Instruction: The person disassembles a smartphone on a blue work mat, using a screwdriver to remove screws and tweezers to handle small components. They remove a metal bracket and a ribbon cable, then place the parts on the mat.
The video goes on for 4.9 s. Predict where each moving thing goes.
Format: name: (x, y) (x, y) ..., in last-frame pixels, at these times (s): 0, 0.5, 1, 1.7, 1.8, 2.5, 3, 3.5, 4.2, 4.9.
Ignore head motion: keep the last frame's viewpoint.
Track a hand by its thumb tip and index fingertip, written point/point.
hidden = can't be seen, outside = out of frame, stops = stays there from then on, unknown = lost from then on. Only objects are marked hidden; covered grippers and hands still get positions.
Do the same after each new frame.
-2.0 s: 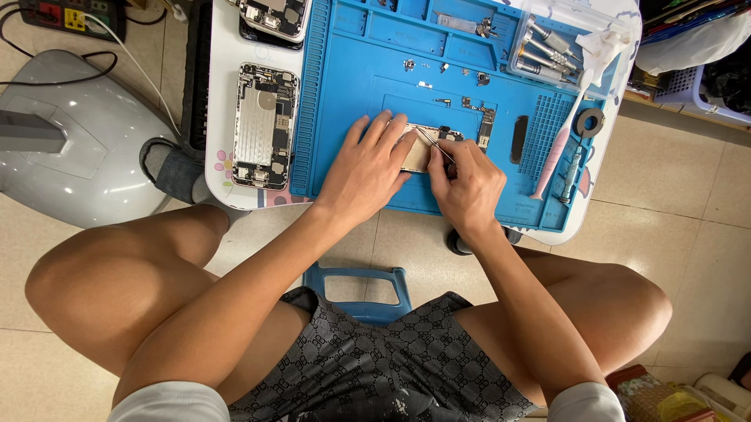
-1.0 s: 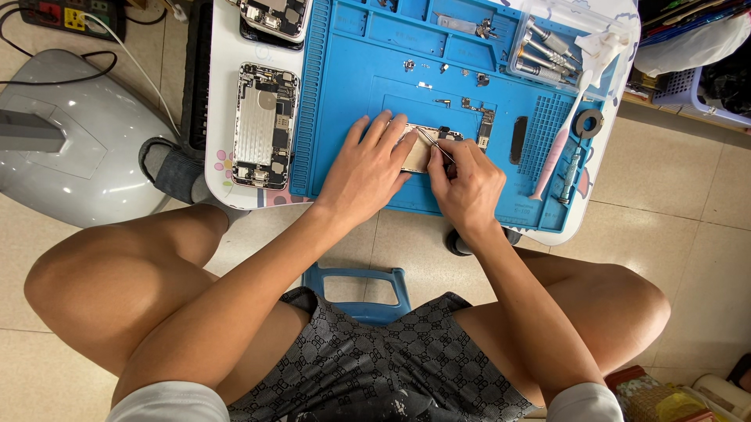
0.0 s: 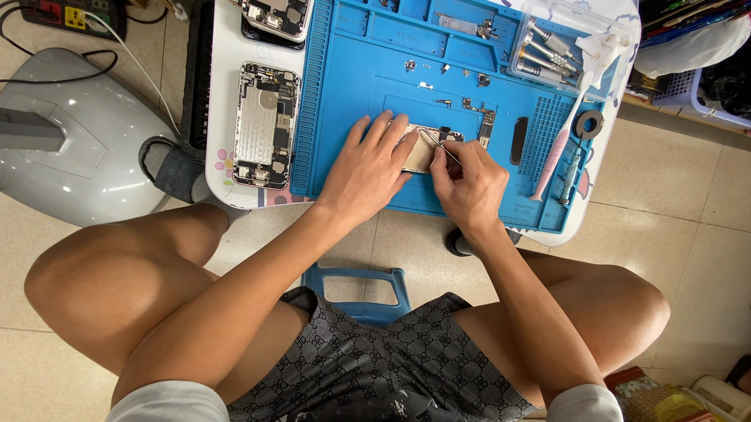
curved metal tweezers: (445, 149) (444, 149) (460, 157) (629, 144) (628, 145) (568, 142) (568, 143) (577, 168) (566, 182) (545, 148)
left hand: (408, 173)/(415, 134) (408, 173)/(415, 134) (407, 174)/(415, 135) (411, 170)/(421, 129) (412, 168)/(424, 127) (412, 167)/(422, 127) (407, 170)/(422, 126) (449, 143)/(444, 128) (449, 140)/(450, 134) (464, 159)/(469, 158)
right hand: (442, 148)/(441, 146) (441, 148)/(440, 145) (453, 147)/(454, 141) (580, 148)/(578, 141) (579, 143)/(576, 138) (536, 131)/(537, 129) (538, 127)/(536, 126) (521, 147)/(519, 147) (502, 162)/(506, 157) (516, 155)/(528, 132)

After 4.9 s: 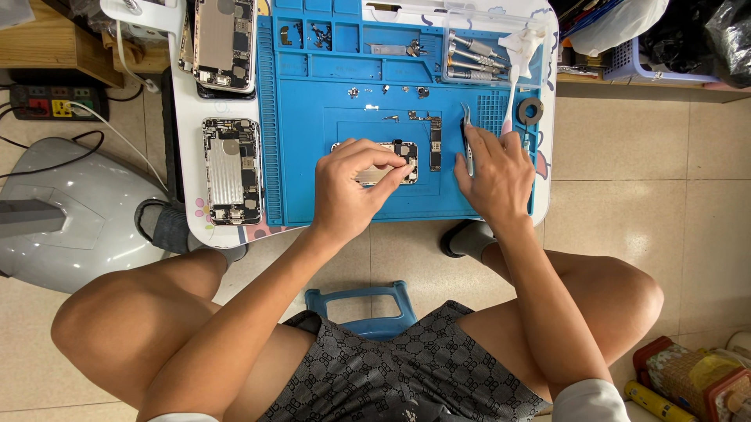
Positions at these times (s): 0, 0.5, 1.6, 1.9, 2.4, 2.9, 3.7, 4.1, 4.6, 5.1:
blue precision screwdriver: (528, 158) (529, 155) (495, 161) (467, 175) (464, 176) (464, 175) (461, 173) (460, 173) (458, 169) (457, 163)
left hand: (403, 166)/(406, 164) (403, 167)/(402, 166) (408, 174)/(406, 175) (404, 173)/(404, 175) (403, 174)/(403, 176) (403, 175)/(403, 176) (402, 172)/(401, 173) (402, 172)/(401, 171) (402, 171)/(399, 169) (398, 171)/(392, 157)
right hand: (463, 153)/(469, 130) (528, 155)/(536, 154) (480, 160)/(478, 158) (448, 170)/(453, 169) (443, 171)/(448, 172) (443, 171)/(447, 172) (440, 170)/(445, 169) (438, 170)/(444, 167) (440, 165)/(444, 165) (438, 158)/(440, 160)

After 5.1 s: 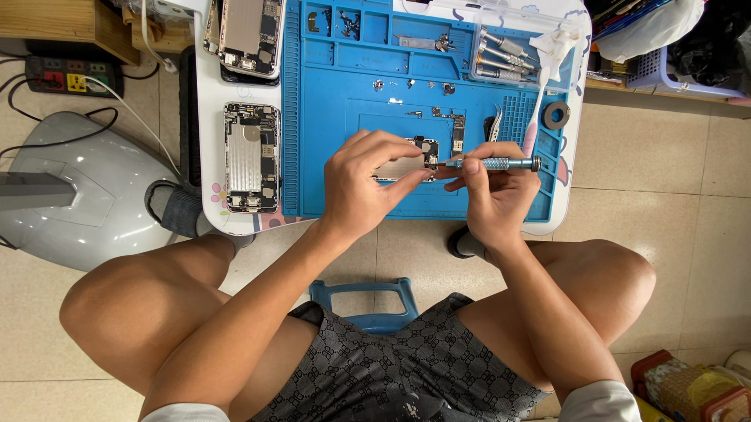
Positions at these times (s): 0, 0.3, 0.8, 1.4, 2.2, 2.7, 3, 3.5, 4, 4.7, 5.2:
blue precision screwdriver: (488, 164) (471, 140) (426, 122) (419, 123) (413, 127) (412, 128) (412, 127) (409, 129) (407, 129) (400, 127) hidden
left hand: (425, 168)/(421, 153) (389, 183)/(379, 157) (407, 189)/(390, 153) (412, 188)/(391, 150) (409, 187)/(391, 149) (409, 186)/(390, 149) (409, 187)/(391, 149) (410, 187)/(390, 148) (410, 189)/(388, 142) stops
right hand: (468, 158)/(468, 159) (460, 134)/(454, 139) (411, 120)/(415, 123) (404, 120)/(408, 124) (398, 126)/(404, 127) (397, 127)/(402, 126) (397, 127)/(402, 126) (391, 127)/(397, 128) (387, 126)/(402, 111) (400, 114)/(394, 112) (396, 112)/(388, 108)

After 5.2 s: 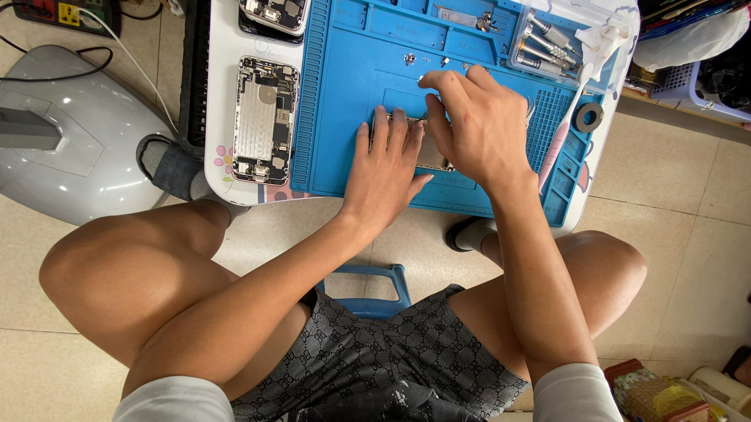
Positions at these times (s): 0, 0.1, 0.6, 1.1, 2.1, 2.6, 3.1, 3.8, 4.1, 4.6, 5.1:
right hand: (435, 91)/(427, 85) (427, 89)/(426, 81) (442, 94)/(437, 95) (430, 88)/(436, 94) (435, 94)/(430, 91) (430, 90)/(433, 90) (435, 95)/(430, 88) (429, 93)/(436, 92) (428, 94)/(430, 95) (431, 91)/(439, 97) (491, 94)/(501, 72)

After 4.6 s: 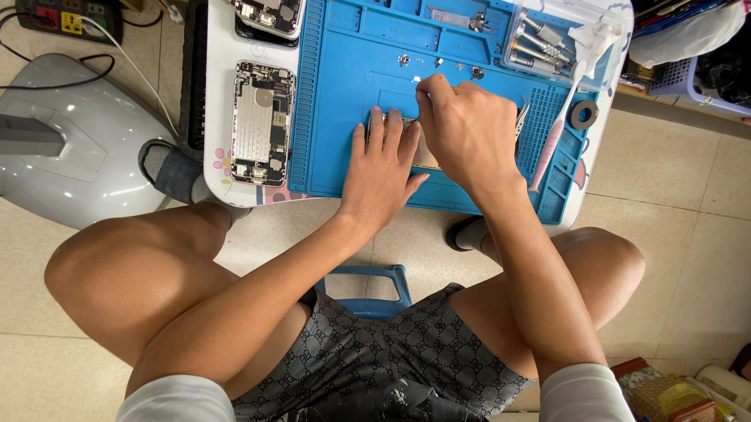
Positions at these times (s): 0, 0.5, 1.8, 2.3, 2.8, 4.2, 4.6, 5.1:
blue precision screwdriver: hidden (480, 107) (461, 124) stops
right hand: (424, 92)/(432, 98) (483, 94)/(492, 72) (456, 116)/(457, 107) (454, 117)/(454, 108) (458, 114)/(458, 107) (452, 116)/(453, 115) stops

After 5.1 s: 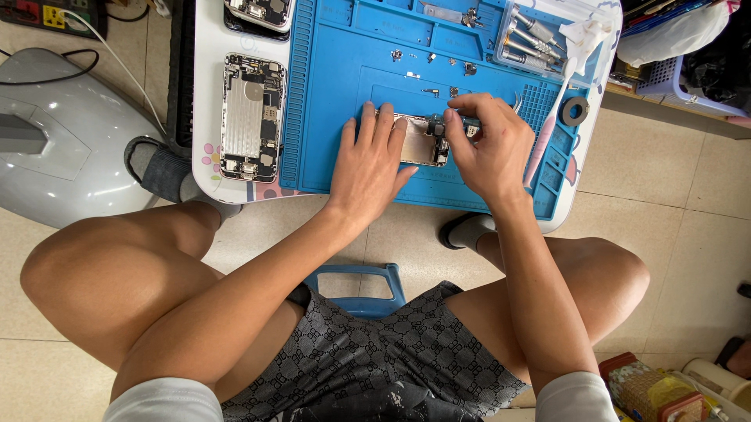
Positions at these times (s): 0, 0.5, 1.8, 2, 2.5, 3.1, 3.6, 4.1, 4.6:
gold phone rear housing: (405, 138) (405, 138) (417, 141) (427, 146) (441, 176) (443, 160) (437, 138) (426, 138) (420, 144)
blue precision screwdriver: (455, 121) (460, 119) (570, 160) stops
left hand: (414, 168)/(400, 122) (408, 170)/(399, 126) (397, 129)/(411, 107) (399, 132)/(410, 112) (420, 155)/(430, 135) (422, 139)/(422, 97) (409, 114)/(410, 82) (411, 111)/(415, 69) (404, 106)/(415, 75)
right hand: (451, 107)/(450, 107) (457, 104)/(456, 103) (564, 158)/(574, 146) (573, 143)/(585, 138) (483, 164)/(475, 150) (488, 149)/(478, 142) (472, 162)/(471, 149) (455, 170)/(456, 166) (440, 175)/(445, 172)

